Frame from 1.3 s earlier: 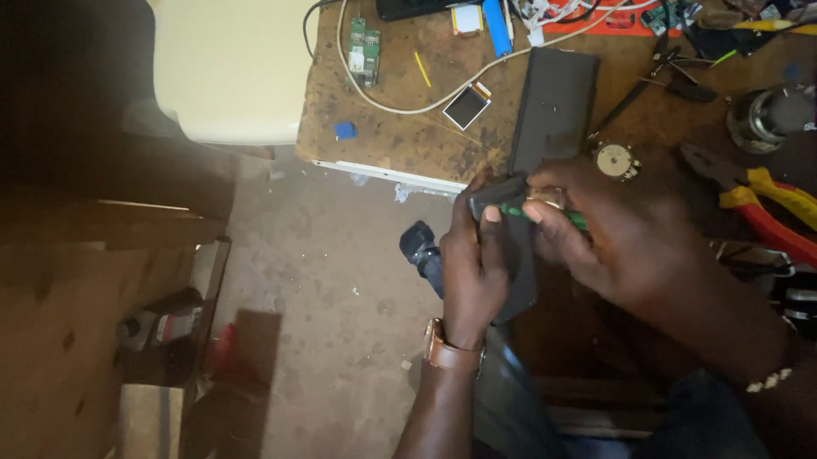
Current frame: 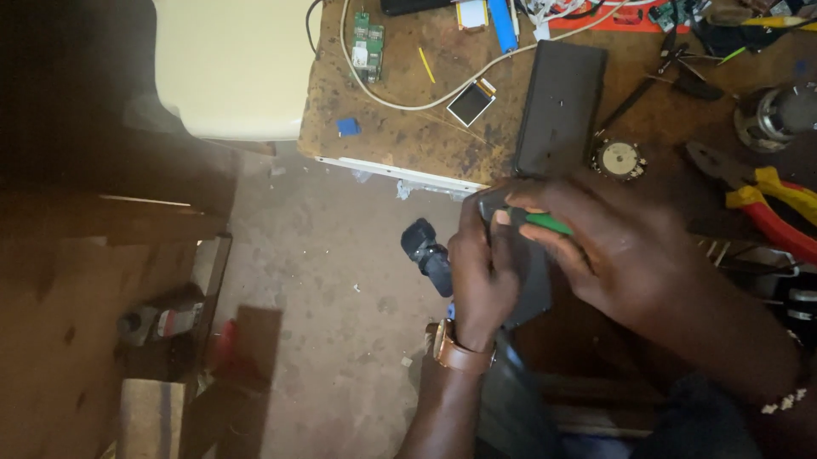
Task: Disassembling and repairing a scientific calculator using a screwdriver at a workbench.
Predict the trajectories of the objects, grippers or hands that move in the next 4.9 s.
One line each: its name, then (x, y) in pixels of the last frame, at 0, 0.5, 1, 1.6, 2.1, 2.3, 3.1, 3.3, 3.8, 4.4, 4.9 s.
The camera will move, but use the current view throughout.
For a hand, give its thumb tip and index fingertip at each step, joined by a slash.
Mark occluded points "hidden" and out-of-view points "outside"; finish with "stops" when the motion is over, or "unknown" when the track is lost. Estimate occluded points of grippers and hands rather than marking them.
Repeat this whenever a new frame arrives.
dark gray scientific calculator: (525, 256) (518, 256) (487, 245) (507, 259) (508, 257) (508, 258) stops
green-handled screwdriver: (548, 222) (541, 233) (635, 140) (611, 148) (608, 149) (609, 150) (609, 182) (604, 186) (598, 185) (599, 183) (589, 198)
left hand: (499, 213)/(504, 200) (485, 209)/(492, 209) (467, 202)/(460, 163) (487, 202)/(478, 192) (494, 199)/(506, 194) (493, 201)/(497, 186) (493, 207)/(505, 191) stops
right hand: (530, 236)/(507, 205) (527, 249)/(525, 224) (631, 131)/(629, 140) (594, 151)/(591, 147) (589, 154)/(587, 148) (590, 153)/(587, 150) (615, 180)/(609, 170) (598, 184)/(589, 177) (588, 185)/(584, 176) (585, 187)/(585, 176) (574, 209)/(578, 191)

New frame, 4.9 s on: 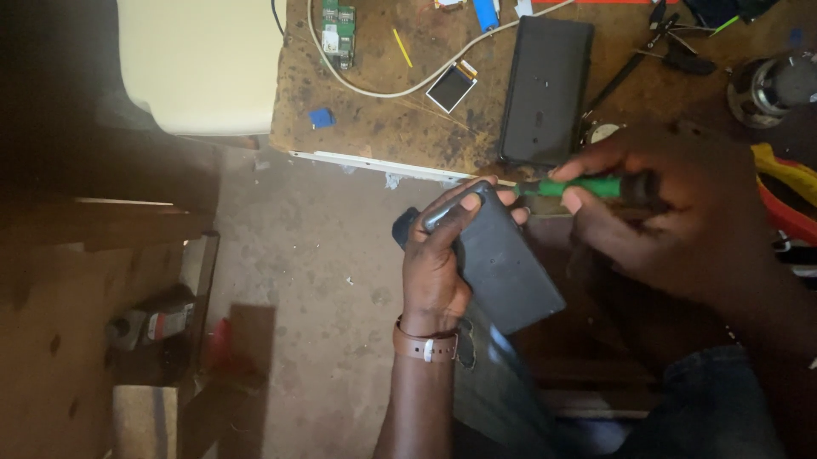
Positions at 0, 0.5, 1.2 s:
dark gray scientific calculator: (502, 258) (490, 247) (483, 246)
green-handled screwdriver: (581, 187) (542, 221) (530, 201)
left hand: (478, 200)/(491, 182) (466, 195)/(471, 176) (460, 193)/(471, 180)
right hand: (565, 199)/(568, 180) (521, 237)/(499, 181) (519, 233)/(513, 202)

